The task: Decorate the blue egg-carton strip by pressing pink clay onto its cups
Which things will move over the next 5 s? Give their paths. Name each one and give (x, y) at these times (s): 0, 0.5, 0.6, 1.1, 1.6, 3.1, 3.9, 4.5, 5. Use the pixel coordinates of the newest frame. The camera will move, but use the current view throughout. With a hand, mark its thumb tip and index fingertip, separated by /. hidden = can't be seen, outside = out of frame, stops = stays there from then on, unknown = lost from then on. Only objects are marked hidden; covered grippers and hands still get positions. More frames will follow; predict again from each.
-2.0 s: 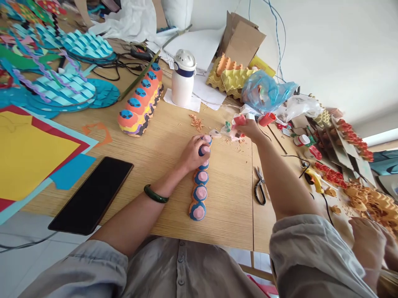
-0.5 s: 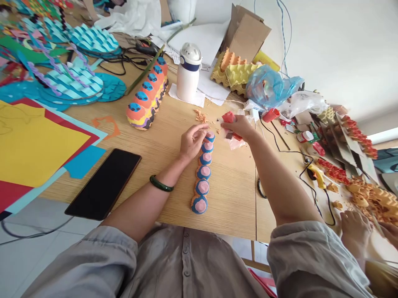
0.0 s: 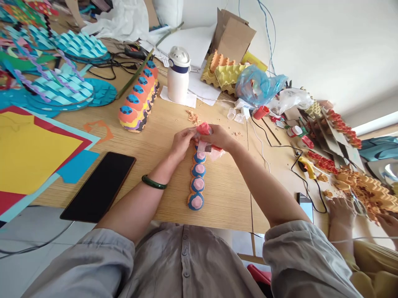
bunch of small bags of pink and red clay: (209, 141) (257, 151) (254, 150) hidden hidden (206, 116) (185, 118) (214, 122) (207, 123)
small clear bag with brownish clay: (195, 135) (191, 140) (190, 146) hidden hidden hidden hidden hidden hidden
pile of orange scraps: (193, 117) (193, 117) (193, 117) (193, 117) (193, 117) (193, 117) (191, 125) (198, 126) (196, 126)
left hand: (199, 128)/(200, 131) (191, 129)/(191, 133) (192, 132)/(192, 133) (209, 144)/(209, 133) (208, 144)/(207, 133) (211, 144)/(210, 132) (212, 147)/(212, 136) (214, 154)/(217, 140) (215, 155)/(217, 141)
right hand: (198, 137)/(202, 136) (251, 142)/(254, 140) (253, 145)/(254, 144) (230, 131)/(229, 129) (246, 121)/(244, 120) (200, 105)/(194, 103) (184, 111)/(174, 115) (216, 112)/(211, 111) (205, 134)/(209, 115)

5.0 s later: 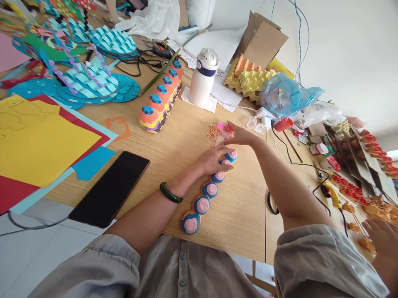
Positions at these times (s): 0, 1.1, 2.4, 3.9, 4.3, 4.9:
blue egg-carton strip with pink clay: (211, 190) (206, 192) (207, 192) (209, 202) stops
bunch of small bags of pink and red clay: (225, 131) hidden (239, 140) (214, 135) (197, 136) (197, 114)
left hand: (231, 167)/(234, 152) (232, 173)/(238, 160) (233, 174)/(239, 161) (236, 185)/(247, 175) unknown

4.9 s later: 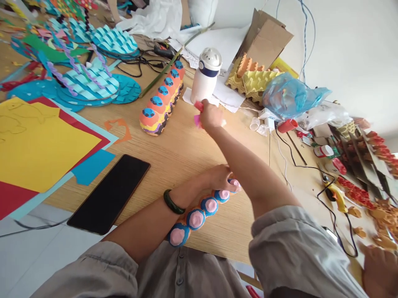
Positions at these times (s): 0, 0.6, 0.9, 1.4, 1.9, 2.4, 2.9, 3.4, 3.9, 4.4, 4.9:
blue egg-carton strip with pink clay: (210, 206) (212, 205) (211, 205) (211, 204) (212, 202) (214, 196) (214, 196) (214, 195) (214, 197) (214, 200) (224, 204)
bunch of small bags of pink and red clay: (199, 116) (222, 144) (220, 133) (225, 138) (264, 135) (251, 141) (250, 142) (250, 136) (252, 141) stops
left hand: (239, 189)/(242, 184) (241, 188)/(250, 175) (242, 187)/(251, 176) (242, 186)/(252, 175) (241, 184)/(247, 170) (236, 170)/(238, 154) (236, 170)/(238, 154) (237, 170)/(238, 155) (234, 170)/(237, 155) (236, 174)/(235, 155) (236, 155)/(235, 155)
right hand: (206, 111)/(203, 108) (222, 141)/(214, 133) (222, 130)/(218, 122) (226, 132)/(222, 127) (264, 130)/(262, 130) (258, 136)/(263, 134) (252, 148)/(261, 138) (247, 136)/(246, 132) (251, 143)/(262, 138) (255, 168)/(252, 161) (251, 171)/(248, 165)

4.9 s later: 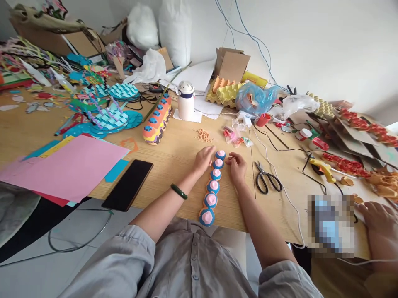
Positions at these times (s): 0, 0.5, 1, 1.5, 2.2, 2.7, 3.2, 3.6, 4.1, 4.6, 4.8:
small clear bag with brownish clay: hidden (208, 156) (212, 163) (213, 162) (214, 146) (216, 151) (212, 143) (216, 130) (222, 128) (228, 128) (230, 129)
left hand: (215, 146)/(217, 147) (206, 149)/(212, 138) (214, 151)/(214, 150) (214, 164)/(215, 161) (217, 143)/(217, 146) (219, 148)/(217, 143) (215, 144)/(215, 143) (219, 132)/(219, 128) (220, 131)/(223, 126) (220, 130)/(223, 128) (226, 130)/(226, 130)
right hand: (232, 158)/(230, 155) (231, 156)/(226, 153) (229, 155)/(224, 153) (230, 155)/(227, 152) (239, 150)/(233, 150) (236, 150)/(232, 151) stops

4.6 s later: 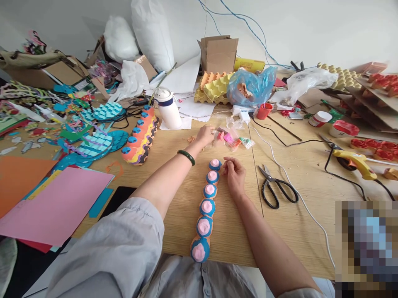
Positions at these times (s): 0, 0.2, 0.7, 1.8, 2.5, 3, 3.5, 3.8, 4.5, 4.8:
small clear bag of red clay: (221, 137) (221, 137) (224, 139) (226, 164) (220, 161) (217, 161) (230, 161) (232, 158) (228, 150) (220, 138)
left hand: (212, 134)/(216, 130) (218, 133)/(219, 132) (225, 141)/(225, 137) (229, 154)/(226, 156) (221, 151)/(217, 155) (212, 149)/(212, 154) (200, 159)/(203, 153) (200, 152)/(201, 148) (198, 158)/(197, 153) (197, 158)/(199, 155)
right hand: (228, 160)/(224, 159) (228, 161)/(223, 159) (229, 161)/(225, 158) (230, 157)/(228, 162) (226, 160)/(227, 165) (226, 159)/(227, 165) (236, 156)/(236, 157) (235, 156)/(235, 156) (231, 148)/(235, 150) (224, 140)/(228, 140)

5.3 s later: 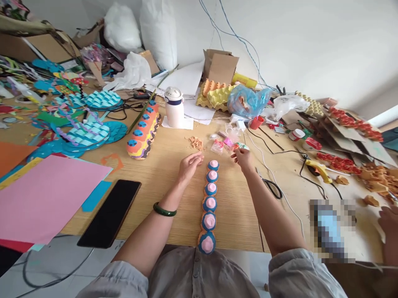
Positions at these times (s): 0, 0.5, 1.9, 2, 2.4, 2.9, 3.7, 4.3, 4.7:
small clear bag of green clay: (243, 147) (241, 146) (213, 169) (213, 169) (212, 170) (213, 171) (212, 170) (217, 166) (217, 167)
left hand: (203, 156)/(202, 154) (205, 159)/(204, 157) (220, 169)/(216, 168) (219, 169)/(215, 169) (216, 170)/(215, 170) (218, 169)/(217, 167) (215, 169)/(216, 167) (221, 172)/(215, 174) (218, 171)/(215, 177)
right hand: (235, 152)/(233, 152) (242, 151)/(239, 146) (223, 169)/(221, 173) (224, 169)/(220, 173) (222, 171)/(220, 175) (223, 171)/(220, 177) (219, 174)/(218, 175) (219, 172)/(219, 175) (224, 171)/(225, 174)

